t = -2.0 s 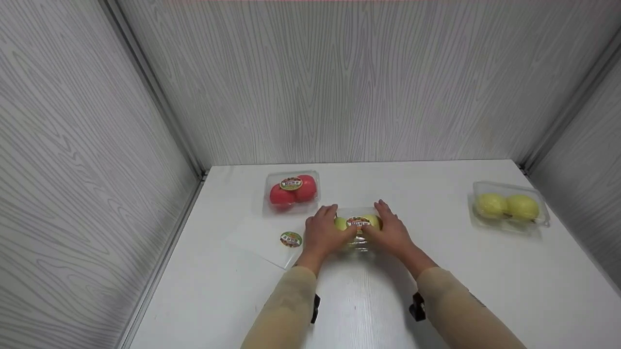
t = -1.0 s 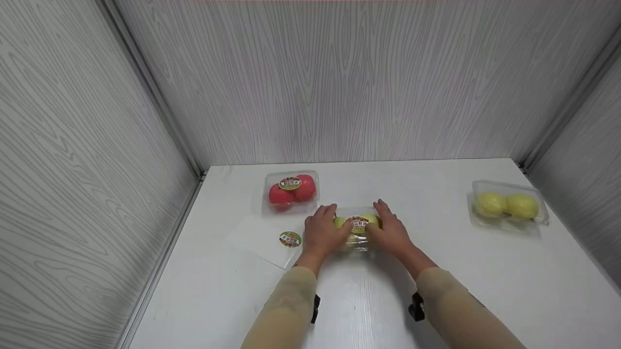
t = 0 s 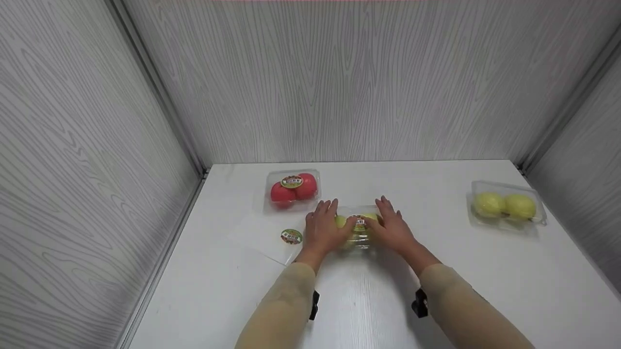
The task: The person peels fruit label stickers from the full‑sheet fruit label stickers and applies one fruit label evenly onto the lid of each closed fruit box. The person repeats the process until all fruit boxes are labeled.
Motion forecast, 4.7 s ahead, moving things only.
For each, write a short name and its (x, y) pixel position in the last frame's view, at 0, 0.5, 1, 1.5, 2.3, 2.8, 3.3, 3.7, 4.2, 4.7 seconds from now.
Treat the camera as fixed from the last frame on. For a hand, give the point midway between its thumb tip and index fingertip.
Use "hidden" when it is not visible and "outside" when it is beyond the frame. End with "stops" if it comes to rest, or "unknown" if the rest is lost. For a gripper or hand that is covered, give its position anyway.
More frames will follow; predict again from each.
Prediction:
clear box of two pears with a label: (358, 229) (359, 229) (358, 230) (358, 229) (359, 227) (358, 224) (358, 221) (357, 218) (357, 212) (356, 206)
left hand: (342, 205) (341, 220) (339, 232) (339, 236) (342, 237) (341, 234) (341, 231) (340, 227) (339, 220) (339, 213)
right hand: (368, 205) (371, 220) (374, 233) unknown

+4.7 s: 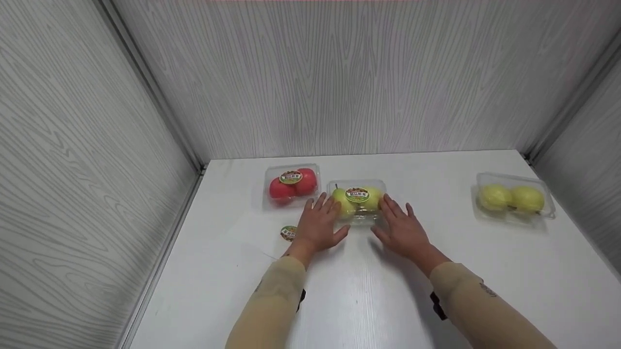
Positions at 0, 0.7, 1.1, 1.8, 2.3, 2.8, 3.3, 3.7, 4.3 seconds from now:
clear box of two pears with a label: (357, 202) (355, 195) (355, 191) (353, 187) (352, 184) stops
left hand: (340, 209) (339, 202) (338, 198) (337, 195) (337, 192) stops

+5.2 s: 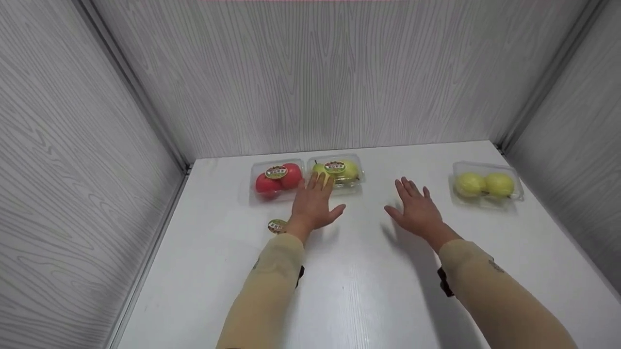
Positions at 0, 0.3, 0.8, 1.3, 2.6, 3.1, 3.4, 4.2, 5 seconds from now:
clear unlabeled box of two yellow pears: (486, 184) (486, 184) (486, 184) (486, 184) (477, 182) (471, 182) (466, 183) (447, 187) (424, 192)
left hand: (335, 187) (357, 185) (394, 185) (428, 185) (460, 193) (456, 194) unknown
right hand: (389, 190) (417, 191) (471, 190) (505, 185) (492, 194) (484, 194) (479, 195) (458, 198) (435, 204)

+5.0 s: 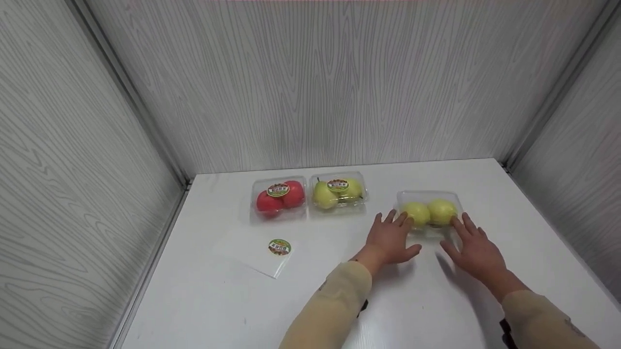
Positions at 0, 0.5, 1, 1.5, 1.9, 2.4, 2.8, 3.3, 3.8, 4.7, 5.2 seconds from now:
clear unlabeled box of two yellow pears: (430, 213) (417, 220) (408, 225) (396, 232) (379, 235) (363, 237) (356, 238) (350, 239) stops
white sticker backing sheet: (254, 250) (254, 250) (254, 250) (254, 250) (254, 250) (254, 250) (254, 250) (254, 250) (254, 250) (254, 250) (264, 264)
left hand: (412, 227) (400, 234) (390, 243) (376, 249) (358, 253) (341, 257) (333, 258) (328, 259) (320, 255) (262, 233) (265, 228)
right hand: (442, 225) (431, 233) (422, 239) (410, 244) (393, 248) (376, 252) (369, 254) (364, 255) (362, 252) (285, 274) (269, 283)

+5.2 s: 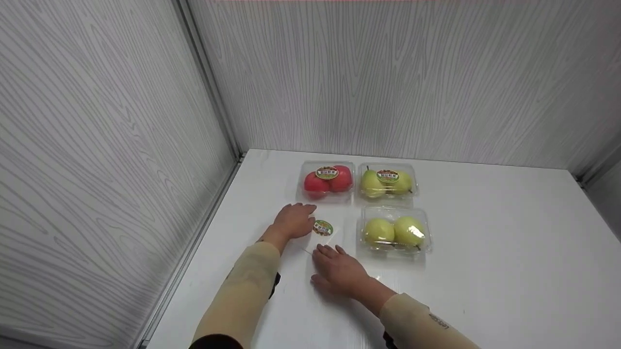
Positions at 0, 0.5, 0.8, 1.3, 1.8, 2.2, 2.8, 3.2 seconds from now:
white sticker backing sheet: (307, 240) (307, 242) (308, 244) (309, 246) (308, 243) (307, 238) (307, 242) (326, 229)
oval fruit label sticker: (322, 228) (324, 232) (324, 232) (324, 232) (326, 231) (325, 232) (323, 225) (330, 201)
left hand: (311, 208) (311, 215) (310, 223) (308, 224) (314, 220) (313, 217) (306, 214) (313, 197)
right hand: (310, 259) (316, 263) (320, 264) (323, 264) (323, 265) (323, 265) (322, 245) (348, 212)

